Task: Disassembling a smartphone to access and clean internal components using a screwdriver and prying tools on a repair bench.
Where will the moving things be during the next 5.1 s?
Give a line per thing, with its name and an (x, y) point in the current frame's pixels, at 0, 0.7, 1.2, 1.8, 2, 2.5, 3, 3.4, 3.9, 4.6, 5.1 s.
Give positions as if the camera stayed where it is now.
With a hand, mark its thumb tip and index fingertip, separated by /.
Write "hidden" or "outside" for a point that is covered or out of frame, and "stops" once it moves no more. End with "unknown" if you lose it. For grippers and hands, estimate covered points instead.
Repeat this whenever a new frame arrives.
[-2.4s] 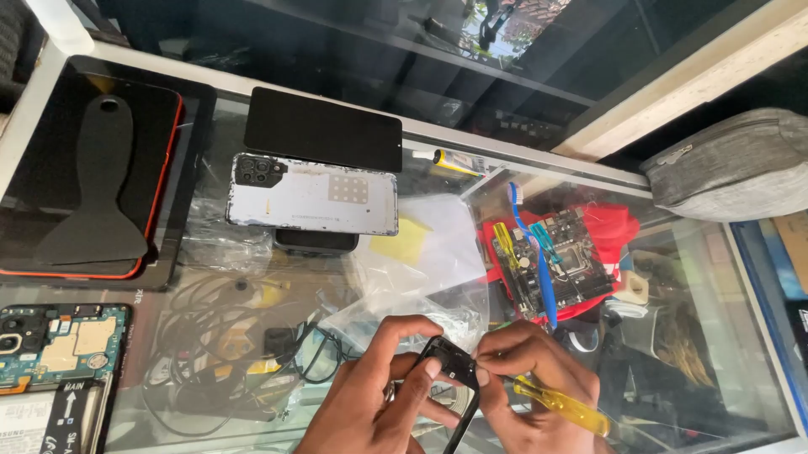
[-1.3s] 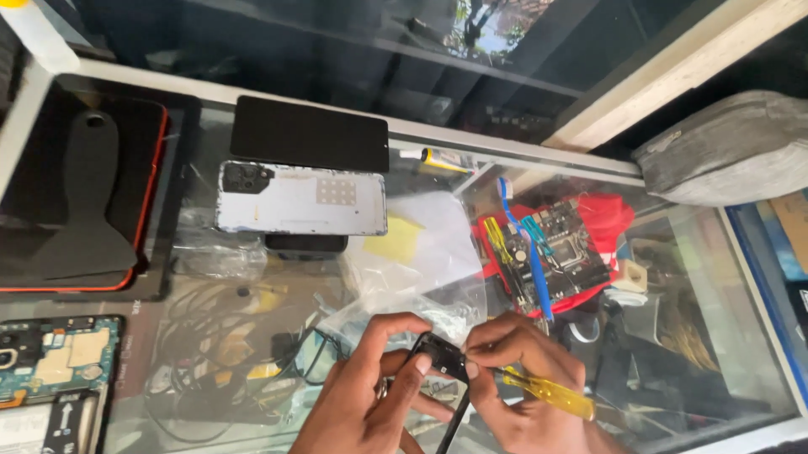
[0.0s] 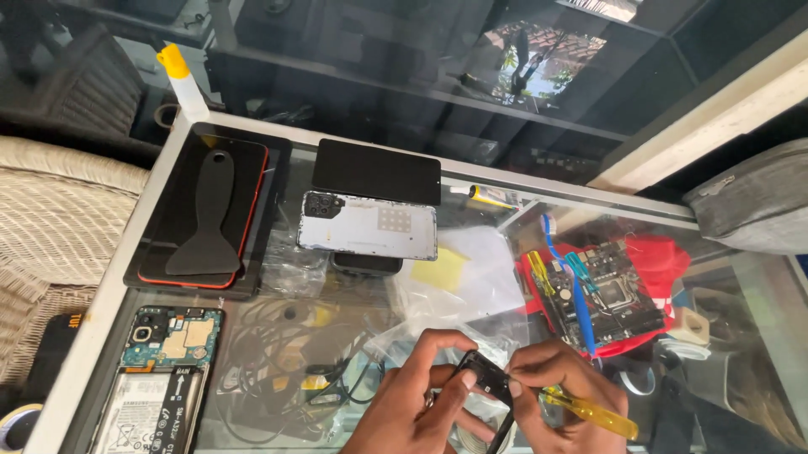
left hand: (473, 370)/(476, 351) (468, 365)/(469, 350) (468, 370)/(467, 354) (471, 371)/(469, 353) (471, 372)/(469, 355) (471, 374)/(470, 355) (470, 373)/(471, 357) (474, 379)/(473, 358) (472, 378)/(470, 361) (473, 378)/(467, 369) (474, 381)/(465, 369)

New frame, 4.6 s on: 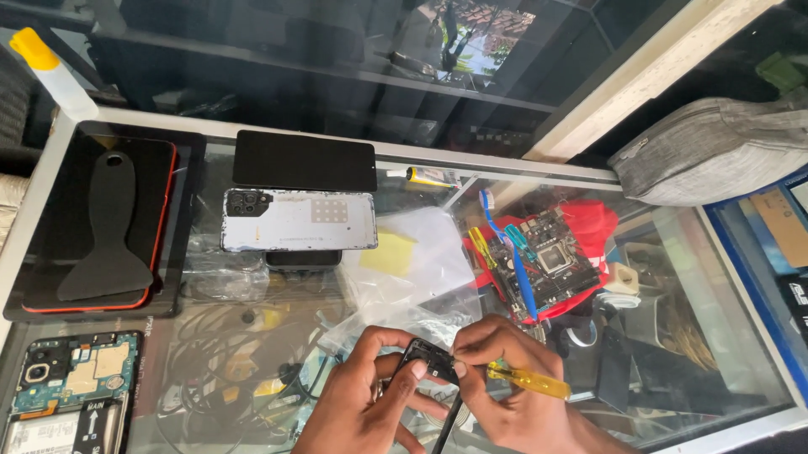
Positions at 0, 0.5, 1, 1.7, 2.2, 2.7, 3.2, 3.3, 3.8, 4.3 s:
black plastic phone midframe: (415, 407) (417, 407) (418, 407) (414, 404) (413, 404) (415, 403) (416, 403) (415, 403) (417, 407) (417, 385)
yellow-handled screwdriver: (511, 376) (514, 377) (515, 376) (512, 377) (512, 375) (513, 374) (522, 377) (522, 380) (533, 372) (542, 366)
left hand: (424, 360)/(419, 351) (425, 362)/(418, 351) (425, 362)/(417, 351) (423, 360)/(414, 353) (421, 357)/(422, 351) (423, 357)/(422, 349) (421, 362)/(419, 345) (420, 358)/(416, 344) (425, 356)/(421, 343) (458, 418)/(425, 314)
right hand: (463, 361)/(468, 364) (462, 362)/(470, 365) (464, 362)/(469, 365) (464, 360)/(474, 367) (462, 362)/(472, 365) (466, 360)/(472, 365) (468, 362)/(475, 362) (466, 366)/(475, 366) (493, 338)/(469, 327) (476, 347)/(490, 338)

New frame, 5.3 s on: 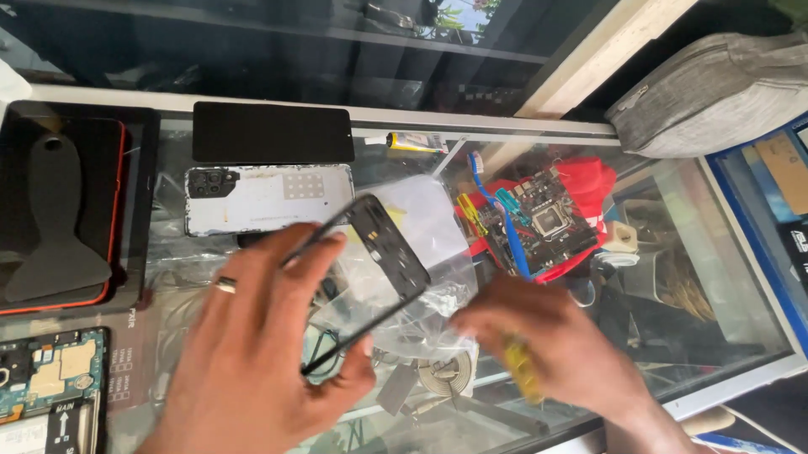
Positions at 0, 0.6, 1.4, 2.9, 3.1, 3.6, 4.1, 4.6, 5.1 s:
black plastic phone midframe: (313, 300) (317, 306) (335, 316) (352, 368) (350, 372) (345, 370) (340, 372) (345, 362) (355, 372)
yellow-handled screwdriver: (515, 356) (452, 379) (497, 316) (496, 345) (489, 346) (483, 344) (487, 343) (512, 351) (497, 373)
left hand: (364, 338)/(331, 242) (361, 344)/(338, 250) (370, 360)/(354, 266) (408, 381)/(422, 343) (427, 358)/(385, 328) (418, 358)/(387, 333) (417, 357)/(380, 328) (394, 358)/(422, 323) (401, 398)/(423, 348)
right hand: (493, 323)/(460, 333) (417, 371)/(427, 368) (462, 330)/(476, 313) (449, 339)/(458, 332) (445, 336)/(453, 335) (439, 334)/(447, 336) (447, 334)/(457, 336) (482, 357)/(487, 354) (443, 370)/(471, 376)

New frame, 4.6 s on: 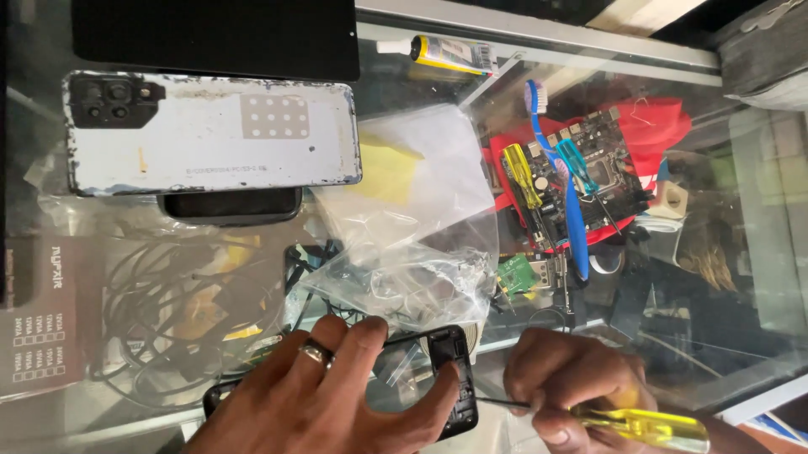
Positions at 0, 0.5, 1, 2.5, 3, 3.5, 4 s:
black plastic phone midframe: (341, 404) (354, 395) (353, 391) (355, 394) (360, 388) (351, 391) (352, 393)
yellow-handled screwdriver: (600, 420) (556, 425) (544, 398) (534, 402) (563, 402) (552, 406) (536, 397)
left hand: (414, 400)/(457, 349) (414, 429)/(452, 374) (423, 429)/(449, 370) (441, 427)/(441, 366) (436, 435)/(449, 374) (440, 423)/(456, 373) (442, 423)/(457, 373)
right hand: (550, 423)/(554, 410) (479, 410)/(516, 417) (475, 400)/(510, 404) (470, 402)/(499, 405) (491, 408)/(520, 417) (484, 385)/(532, 400) (472, 377)/(522, 393)

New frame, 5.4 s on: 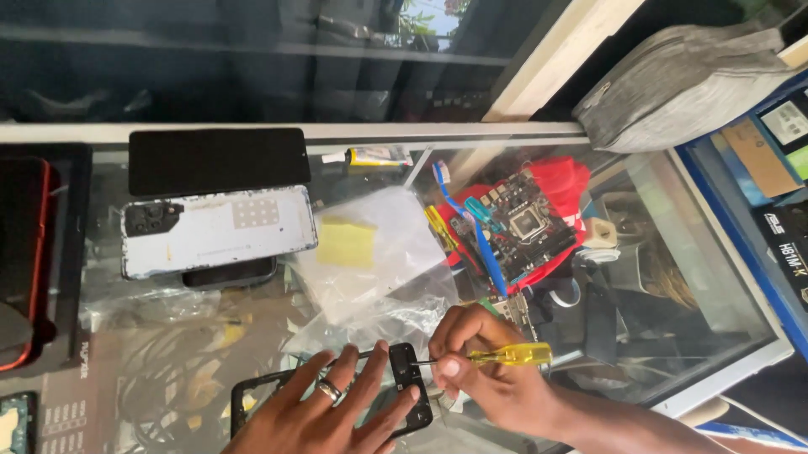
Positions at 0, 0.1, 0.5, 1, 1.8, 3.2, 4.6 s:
yellow-handled screwdriver: (490, 357) (495, 357) (484, 345) (466, 363) (467, 362) (462, 364) (460, 403)
left hand: (404, 434)/(412, 383) (403, 436)/(406, 389) (393, 431)/(414, 386) (389, 426)/(413, 377) (396, 438)/(415, 387) (405, 432)/(420, 388) (391, 425)/(417, 380)
right hand: (448, 360)/(457, 360) (458, 354)/(458, 356) (441, 352)/(464, 359) (422, 369)/(454, 381) (423, 370)/(457, 378) (420, 364)/(458, 378) (412, 385)/(462, 403)

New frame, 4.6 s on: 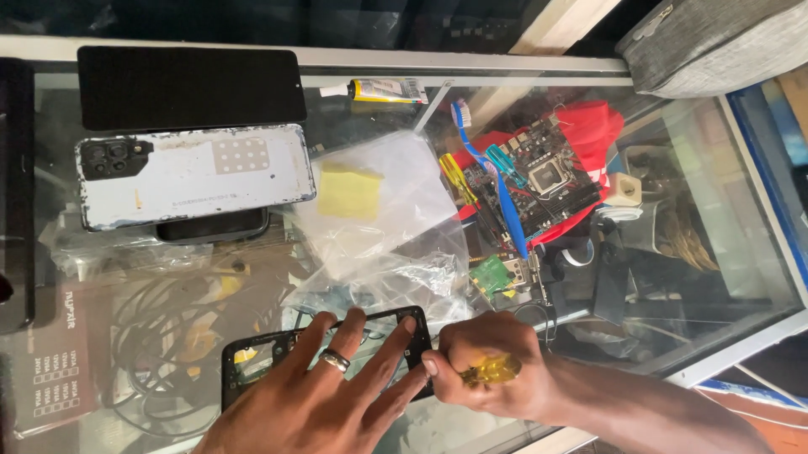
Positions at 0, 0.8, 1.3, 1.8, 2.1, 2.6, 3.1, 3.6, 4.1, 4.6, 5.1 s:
black plastic phone midframe: (330, 370) (334, 369) (333, 369) (324, 370) (308, 352) (305, 358) (365, 383) (367, 388) (396, 397) (396, 409) (375, 389)
yellow-handled screwdriver: (477, 376) (486, 348) (506, 326) (563, 303) (518, 324) (514, 299) (508, 319) (505, 330) (507, 372) (483, 381) (522, 333)
left hand: (401, 399)/(431, 352) (401, 402)/(432, 352) (402, 409)/(426, 359) (389, 404)/(409, 311) (374, 378)/(354, 258) (345, 346)/(364, 259) (389, 368)/(411, 308) (397, 364)/(418, 316) (416, 352)/(439, 317) (415, 356)/(446, 352) (397, 346)/(429, 319)
right hand: (425, 356)/(478, 376) (431, 340)/(459, 372) (455, 325)/(476, 349) (530, 292)/(506, 287) (468, 304)/(451, 293) (460, 280)/(457, 272) (444, 322)/(449, 288) (440, 321)/(444, 299) (448, 342)/(459, 331) (439, 447)/(446, 359) (471, 316)/(477, 308)

